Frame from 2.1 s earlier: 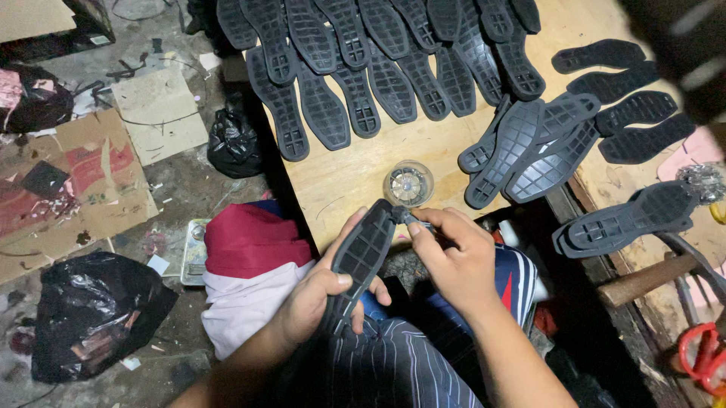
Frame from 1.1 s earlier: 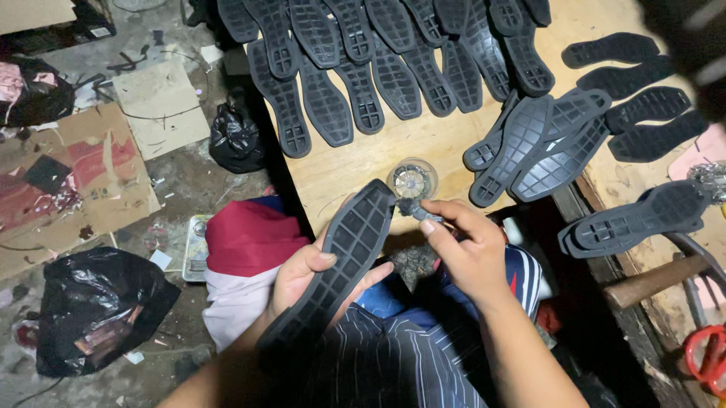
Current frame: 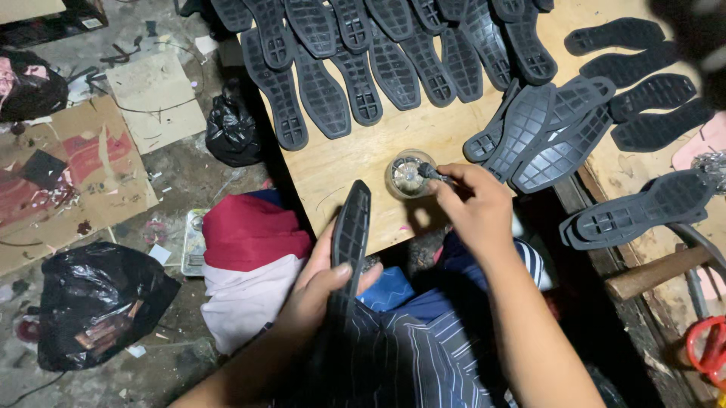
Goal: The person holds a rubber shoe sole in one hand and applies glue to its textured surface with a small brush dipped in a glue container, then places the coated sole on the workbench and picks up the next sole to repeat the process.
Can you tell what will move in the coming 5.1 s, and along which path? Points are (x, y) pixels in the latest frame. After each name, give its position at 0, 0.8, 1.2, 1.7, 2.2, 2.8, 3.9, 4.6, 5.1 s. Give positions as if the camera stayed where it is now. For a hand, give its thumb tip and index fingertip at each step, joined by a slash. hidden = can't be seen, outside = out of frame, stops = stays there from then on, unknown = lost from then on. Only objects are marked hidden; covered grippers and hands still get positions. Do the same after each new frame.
black rubber shoe sole: (345, 263) (323, 259) (333, 253) (348, 240) (379, 198) (389, 187) (396, 207) (373, 258) (373, 274)
small glue brush: (438, 176) (431, 169) (398, 227) (409, 226) (381, 272) (376, 287) (383, 268) (388, 270) (417, 225)
left hand: (345, 270)/(349, 216) (310, 251)/(331, 192) (319, 251)/(346, 187) (338, 222)/(371, 179) (366, 181)/(398, 140) (382, 172)/(408, 123) (377, 173)/(408, 142) (328, 195)/(415, 188) (356, 219)/(411, 211)
right hand: (430, 185)/(438, 170) (426, 176)/(432, 164) (408, 239)/(409, 219) (408, 245)/(411, 228) (392, 280)/(397, 259) (389, 296)/(390, 274) (387, 278)/(388, 259) (396, 272)/(402, 258) (413, 249)/(415, 235)

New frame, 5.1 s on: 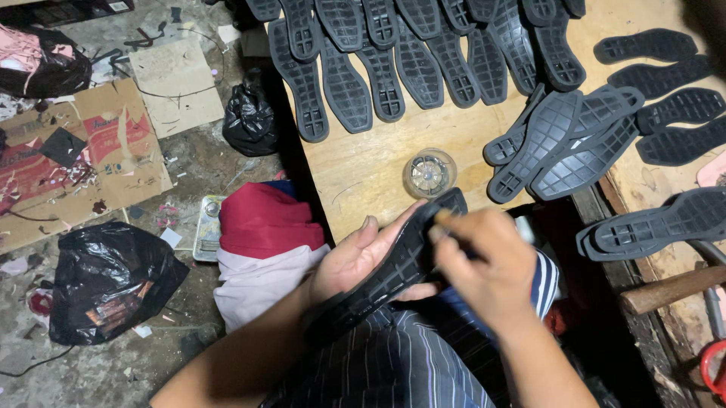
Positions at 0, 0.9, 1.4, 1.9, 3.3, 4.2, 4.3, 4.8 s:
black rubber shoe sole: (388, 270) (380, 273) (363, 273) (358, 274) (373, 263) (401, 207) (404, 203) (411, 188)
small glue brush: (437, 223) (459, 211) (477, 209) (455, 224) (436, 235) (377, 285) (426, 229) (392, 270)
left hand: (374, 214)/(429, 210) (371, 273)/(417, 217) (345, 270)/(402, 215) (338, 273)/(397, 213) (348, 248)/(404, 207) (391, 178)/(417, 156) (398, 167)/(435, 157) (400, 148)/(438, 142)
right hand: (431, 247)/(434, 233) (450, 224)/(457, 209) (479, 224)/(483, 202) (461, 245)/(462, 225) (432, 250)/(436, 236) (400, 282)/(390, 258) (422, 253)/(416, 231) (413, 282)/(406, 258)

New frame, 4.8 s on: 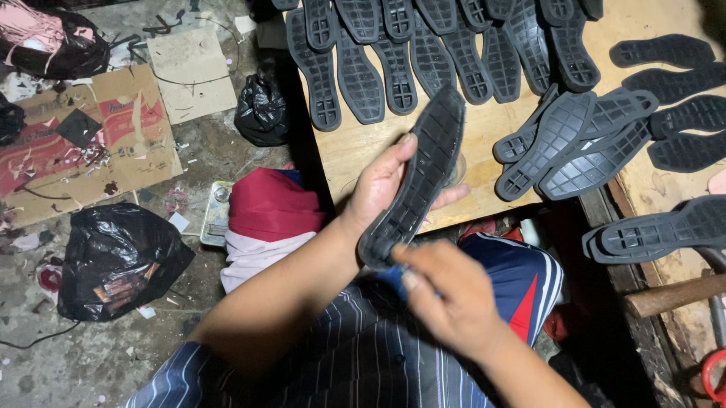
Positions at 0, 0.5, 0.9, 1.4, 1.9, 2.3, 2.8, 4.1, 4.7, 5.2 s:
black rubber shoe sole: (420, 179) (413, 175) (394, 163) (405, 161) (407, 182) (402, 200) (397, 220) (382, 262) stops
small glue brush: (397, 258) (397, 255) (403, 249) (418, 234) (425, 227) (459, 219) (458, 237) (498, 211) (472, 227) (441, 220)
left hand: (411, 139)/(449, 135) (410, 129)/(429, 115) (379, 117)/(407, 106) (389, 116)/(430, 102) (396, 145)/(445, 135) (390, 163)/(431, 155) (384, 190)/(420, 164) (377, 243)/(430, 205) (369, 245)/(417, 207) (370, 206)/(422, 206)
right hand: (417, 271)/(412, 247) (408, 276)/(404, 247) (413, 279)/(408, 252) (424, 266)/(419, 240) (435, 267)/(430, 237) (458, 246)/(459, 219) (467, 250)/(469, 228) (499, 227)/(497, 207) (476, 238)/(478, 221) (432, 244)/(436, 220)

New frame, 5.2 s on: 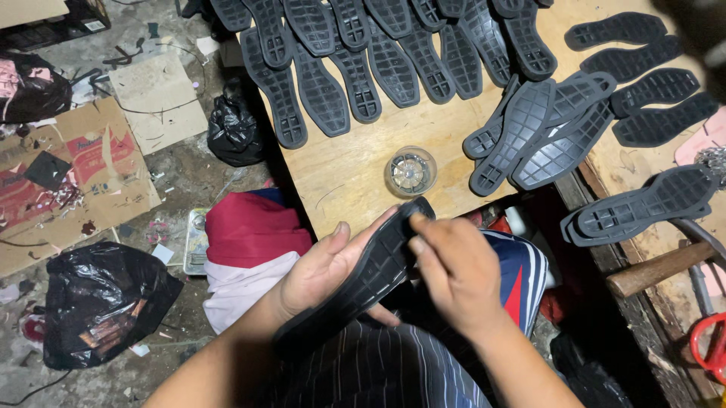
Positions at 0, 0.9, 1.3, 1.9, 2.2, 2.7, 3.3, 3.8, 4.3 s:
black rubber shoe sole: (358, 277) (376, 248) (379, 231) (325, 204) (340, 196) (493, 80) outside (583, 3) (601, 4)
small glue brush: (415, 228) (384, 263) (410, 230) (488, 236) (507, 238) (497, 235) (478, 246) (468, 257) (472, 249)
left hand: (342, 222)/(397, 213) (337, 186)/(409, 184) (338, 163)/(409, 163) (295, 187)/(327, 169) (318, 170)/(339, 157) (507, 78)/(502, 52) outside outside/(542, 1) (605, 128)/(615, 120)
right hand: (409, 252)/(409, 228) (390, 277)/(386, 250) (409, 253)/(403, 233) (495, 248)/(489, 230) (522, 246)/(513, 234) (510, 243)/(501, 230) (494, 251)/(484, 237) (484, 261)/(474, 245) (484, 254)/(477, 243)

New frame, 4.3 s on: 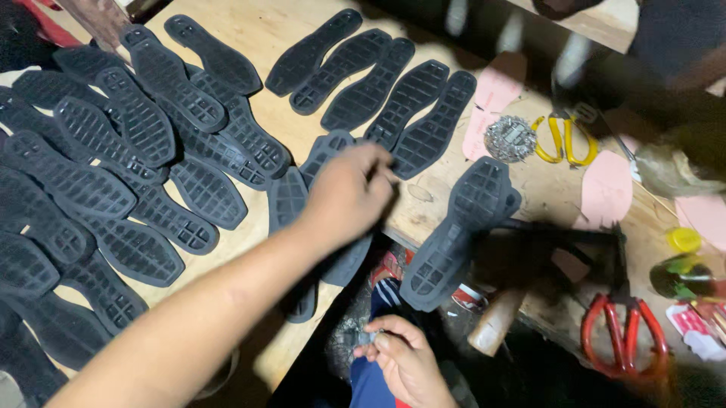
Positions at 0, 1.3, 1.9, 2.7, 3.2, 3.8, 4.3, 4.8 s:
black rubber shoe sole: (456, 232) outside outside outside outside outside outside outside
small glue brush: (369, 338) (325, 310) (242, 319) (236, 318) outside outside (230, 406) outside
left hand: (382, 176)/(388, 160) outside outside outside outside outside outside outside
right hand: (383, 336)/(373, 325) (327, 326)/(324, 305) (247, 330)/(240, 315) (232, 332)/(230, 313) outside outside outside/(234, 394) outside

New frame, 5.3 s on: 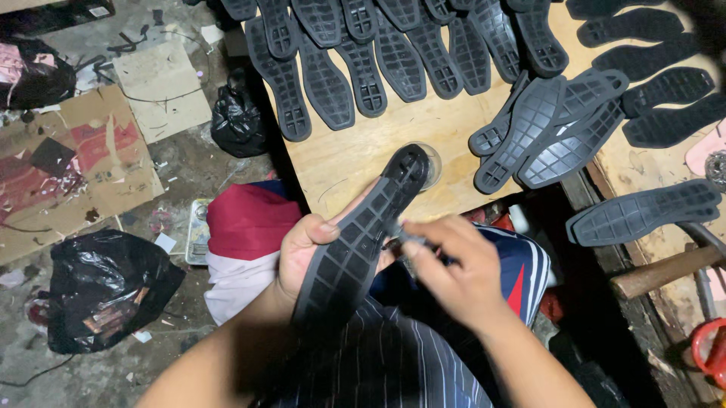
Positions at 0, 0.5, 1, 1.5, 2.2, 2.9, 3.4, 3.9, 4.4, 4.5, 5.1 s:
black rubber shoe sole: (358, 236) (321, 242) (338, 225) (363, 208) (384, 187) (392, 214) (387, 227) (366, 245) (367, 255) (365, 254) (384, 219)
small glue brush: (406, 237) (412, 168) (413, 197) (388, 263) (381, 274) (402, 236) (366, 266) (438, 212) (426, 211) (395, 236) (379, 226)
left hand: (327, 228)/(387, 183) (295, 221)/(334, 183) (299, 220)/(355, 168) (329, 198)/(383, 149) (360, 169)/(397, 128) (359, 172)/(417, 159) (343, 182)/(414, 170) (340, 205)/(403, 182) (344, 224)/(404, 198) (341, 228)/(406, 196) (348, 171)/(408, 158)
right hand: (405, 255)/(408, 234) (414, 179)/(415, 161) (423, 213)/(419, 193) (402, 272)/(396, 250) (392, 287)/(390, 265) (397, 254)/(398, 231) (385, 276)/(378, 251) (441, 233)/(453, 209) (421, 234)/(423, 210) (413, 244)/(415, 219) (390, 243)/(390, 223)

